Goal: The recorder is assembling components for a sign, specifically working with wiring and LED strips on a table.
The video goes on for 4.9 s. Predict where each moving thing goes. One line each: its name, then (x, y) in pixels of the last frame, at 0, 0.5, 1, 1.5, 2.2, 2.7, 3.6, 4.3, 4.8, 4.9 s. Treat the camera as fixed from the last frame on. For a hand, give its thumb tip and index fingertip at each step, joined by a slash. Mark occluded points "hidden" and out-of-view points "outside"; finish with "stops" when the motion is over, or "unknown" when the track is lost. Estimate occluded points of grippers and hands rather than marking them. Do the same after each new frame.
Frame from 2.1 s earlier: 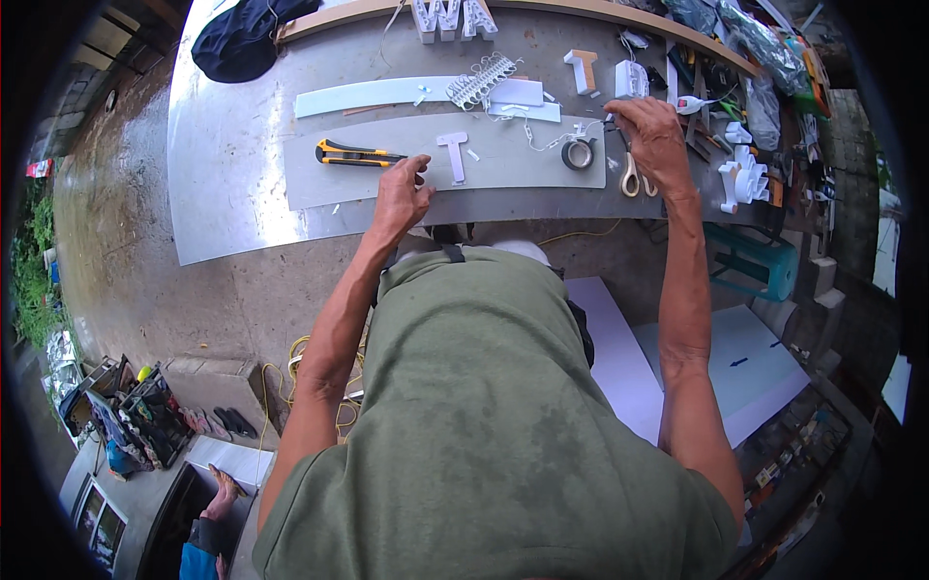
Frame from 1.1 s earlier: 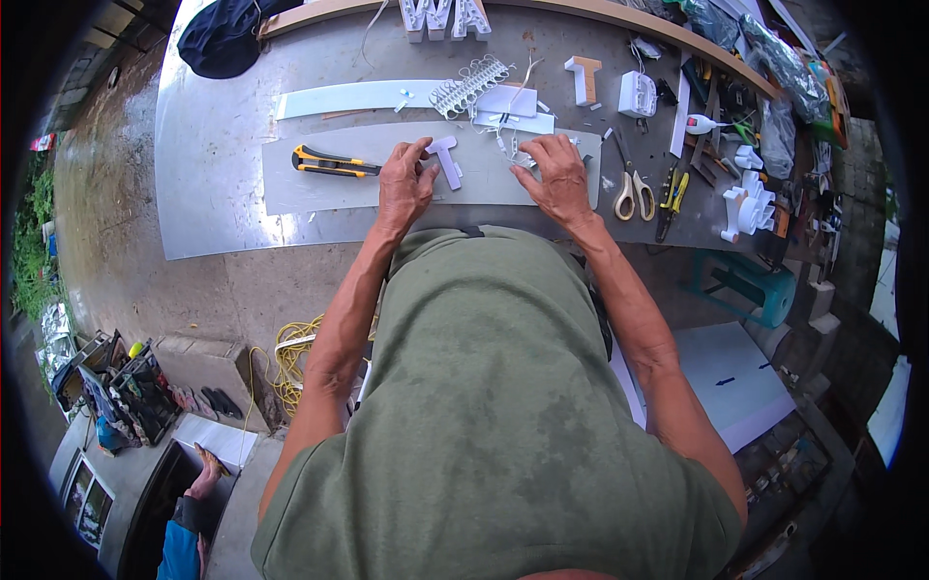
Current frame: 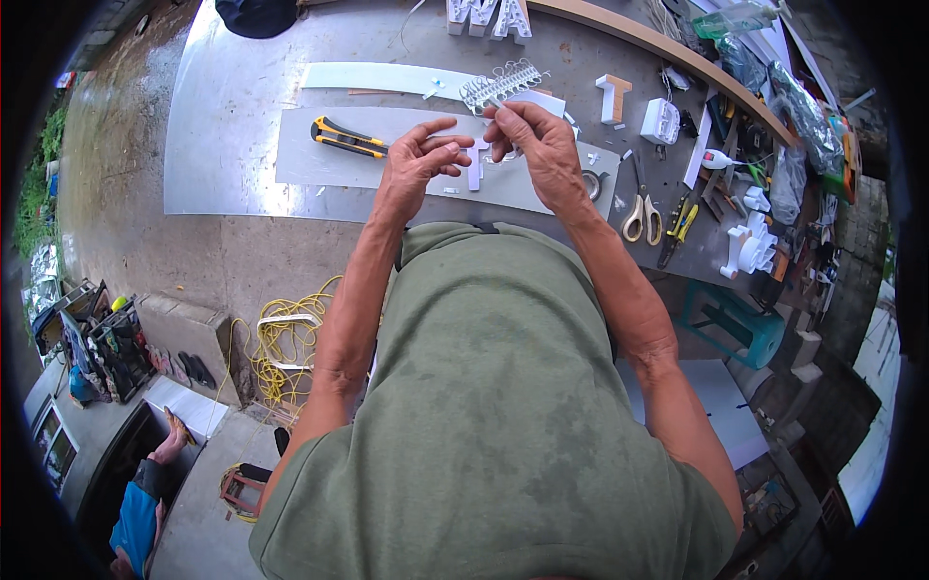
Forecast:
short white wired LED string: (496, 142) (478, 145) (483, 141) (480, 147) (468, 157) (473, 155) (474, 154) (476, 154) stops
left hand: (455, 142)/(456, 124) (472, 141)/(476, 126) (467, 146)/(466, 130) (468, 149)/(469, 131) (450, 150)/(442, 146) (471, 163)/(462, 157) (473, 157)/(462, 159) (472, 158)/(467, 141) stops
right hand: (500, 117)/(482, 120) (481, 169)/(479, 161) (501, 143)/(502, 134) (496, 150)/(499, 137) (480, 146)/(483, 141) (482, 143)/(483, 139) (480, 143)/(483, 135) (481, 140)/(479, 135) (488, 164)/(492, 158) (489, 161)/(492, 154)

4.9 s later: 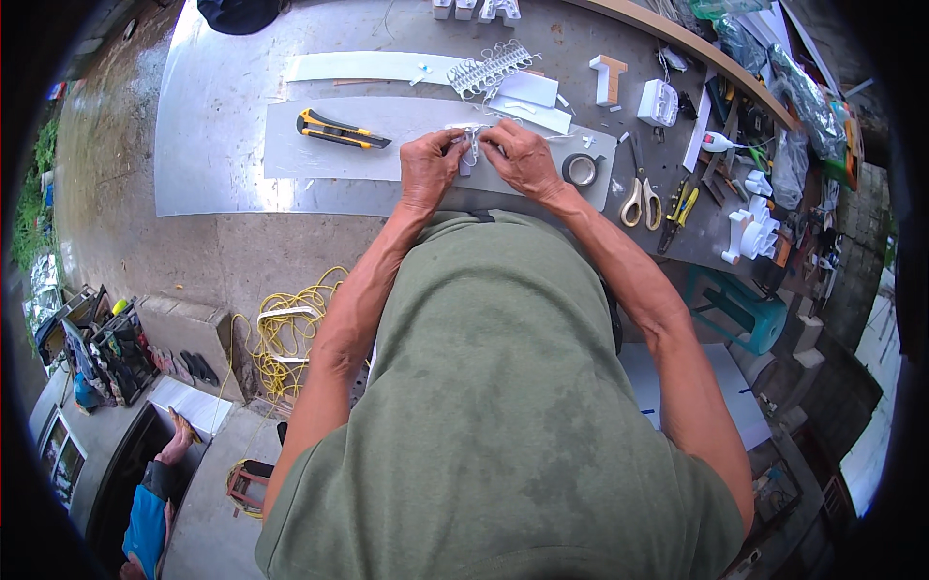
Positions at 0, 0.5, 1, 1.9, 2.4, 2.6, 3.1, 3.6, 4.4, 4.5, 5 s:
left hand: (465, 144)/(460, 129) (465, 145)/(458, 130) (462, 145)/(443, 122) (463, 145)/(433, 136) (462, 145)/(433, 136) (462, 148)/(435, 140) (463, 157)/(438, 154) (460, 155)/(437, 154) (462, 145)/(443, 146) stops
right hand: (480, 148)/(483, 141) (469, 133)/(472, 127) (470, 132)/(469, 126) (472, 131)/(468, 125) (472, 131)/(469, 124) (473, 131)/(469, 125) (472, 131)/(469, 125) (471, 129)/(464, 121) (473, 130)/(467, 123) stops

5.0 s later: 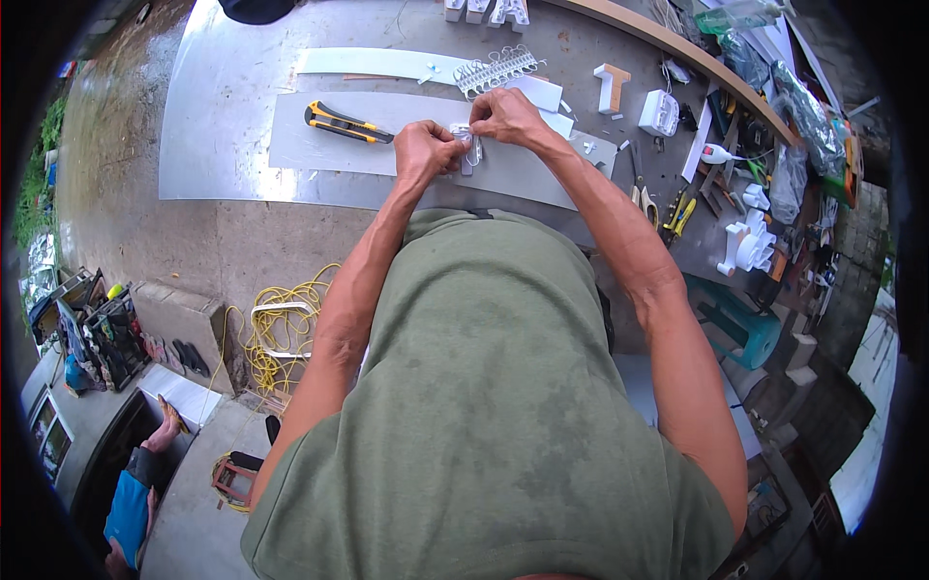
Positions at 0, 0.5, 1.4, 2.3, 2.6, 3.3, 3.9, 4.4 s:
left hand: (467, 143)/(453, 146) (468, 145)/(453, 144) (464, 144)/(454, 123) (466, 145)/(461, 128) (464, 146)/(460, 130) (463, 145)/(461, 128) (465, 143)/(449, 120) (461, 138)/(454, 131)
right hand: (476, 129)/(476, 122) (475, 133)/(475, 125) (478, 127)/(477, 120) (477, 123)/(474, 117) (487, 109)/(483, 104) (470, 125)/(474, 119) (474, 128)/(474, 121) (476, 137)/(483, 131)

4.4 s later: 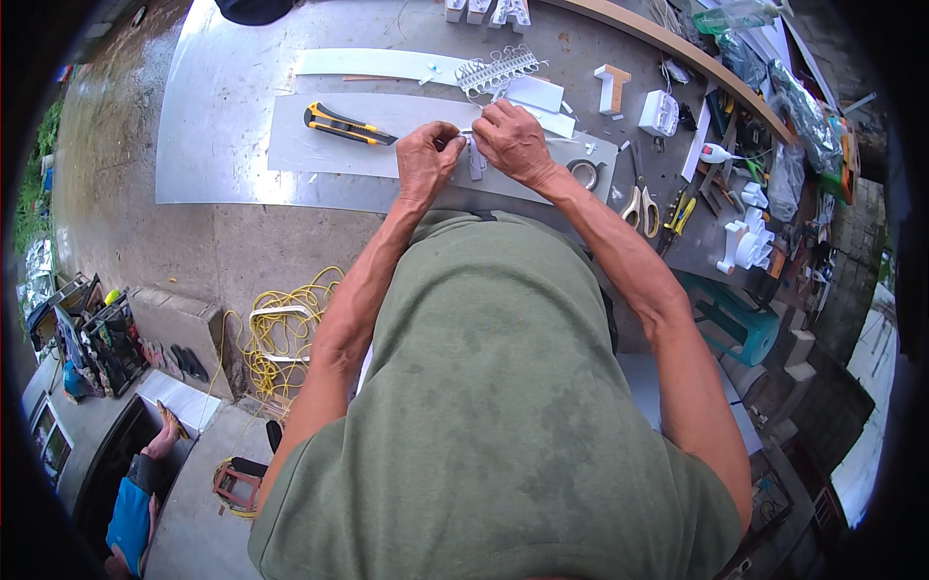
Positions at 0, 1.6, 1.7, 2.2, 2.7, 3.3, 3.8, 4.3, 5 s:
short white wired LED string: (470, 142) (483, 163) (485, 164) (481, 150) (471, 143) stops
left hand: (463, 138)/(455, 131) (475, 156)/(469, 153) (474, 157)/(469, 155) (450, 150)/(452, 157) (457, 145)/(453, 154) (451, 146)/(454, 124) (457, 143)/(458, 127) stops
right hand: (477, 137)/(484, 131) (489, 158)/(493, 154) (493, 156)/(498, 153) (519, 142)/(521, 128) (482, 149)/(483, 137) (482, 139)/(484, 131) stops

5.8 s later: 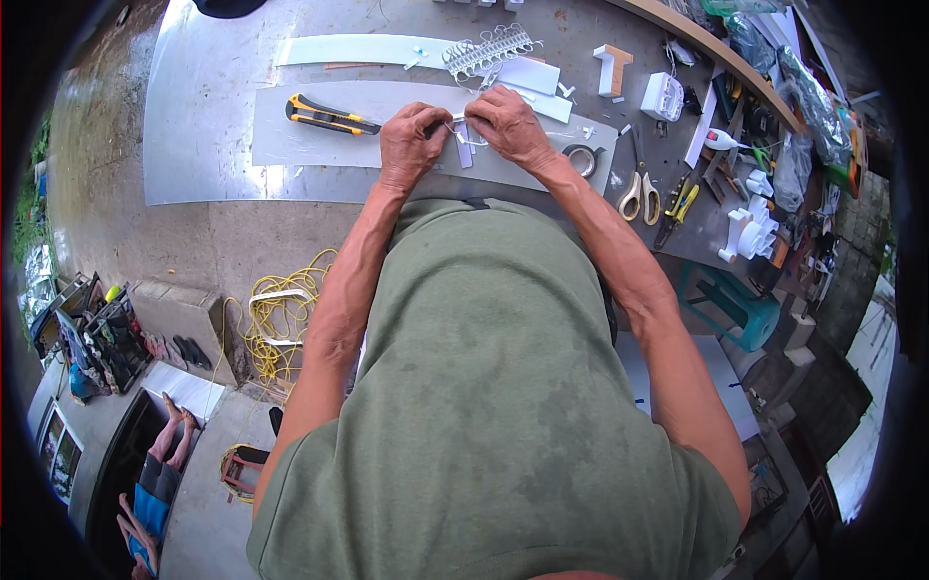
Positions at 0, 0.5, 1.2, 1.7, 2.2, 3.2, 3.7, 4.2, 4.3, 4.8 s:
flat white letter T cutout: (463, 141) (463, 141) (463, 141) (463, 141) (463, 141) (477, 146) (498, 143) (461, 152) (465, 149) (497, 148)
short white wired LED string: (460, 122) (461, 121) (458, 124) (459, 132) (463, 132) (479, 134) (488, 120) (469, 138) stops
left hand: (447, 124)/(449, 115) (445, 126)/(448, 116) (444, 129)/(448, 113) (437, 126)/(443, 104) (440, 131)/(436, 133) (463, 143)/(462, 153) (483, 135)/(485, 119) (446, 152)/(455, 136) (447, 153)/(464, 126) (403, 121)/(416, 94)
right hand: (469, 123)/(470, 115) (475, 108)/(473, 102) (463, 117)/(466, 107) (457, 116)/(468, 106) (460, 117)/(470, 106) (491, 151)/(493, 147) (501, 112)/(489, 103) (498, 140)/(483, 121) (503, 143)/(484, 121) (519, 131)/(504, 111)

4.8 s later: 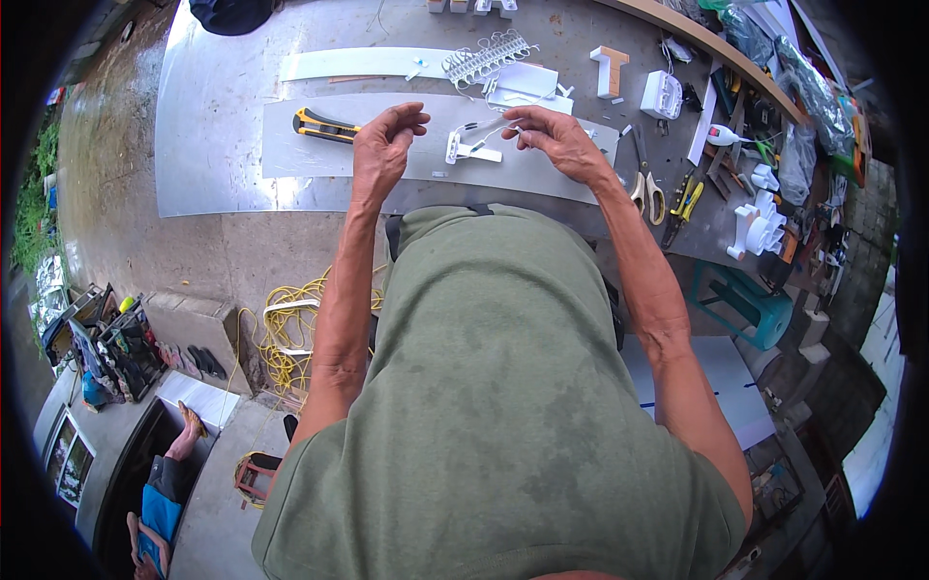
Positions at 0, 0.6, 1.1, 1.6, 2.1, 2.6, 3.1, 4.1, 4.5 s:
short white wired LED string: (476, 141) (496, 117) (498, 130) (492, 114) (494, 112) (497, 117) (498, 111) (506, 119) (497, 124)
cream-handled scissors: (644, 181) (644, 181) (643, 180) (640, 185) (627, 197) (639, 215) (553, 167) (539, 162) (631, 171)
left hand: (408, 132)/(419, 104) (505, 149)/(506, 130) (492, 132)/(493, 133) (487, 113)/(490, 116) (488, 114)/(492, 113) (489, 120)/(498, 113) (489, 112)/(496, 107) (499, 120)/(507, 113) (494, 126)/(494, 113)
right hand: (521, 136)/(506, 118) (513, 152)/(494, 106) (637, 200)/(648, 192) (640, 214)/(647, 211) (618, 227)/(631, 222) (623, 231)/(630, 224) (542, 193)/(539, 179) (527, 185)/(523, 172) (618, 181)/(633, 168)

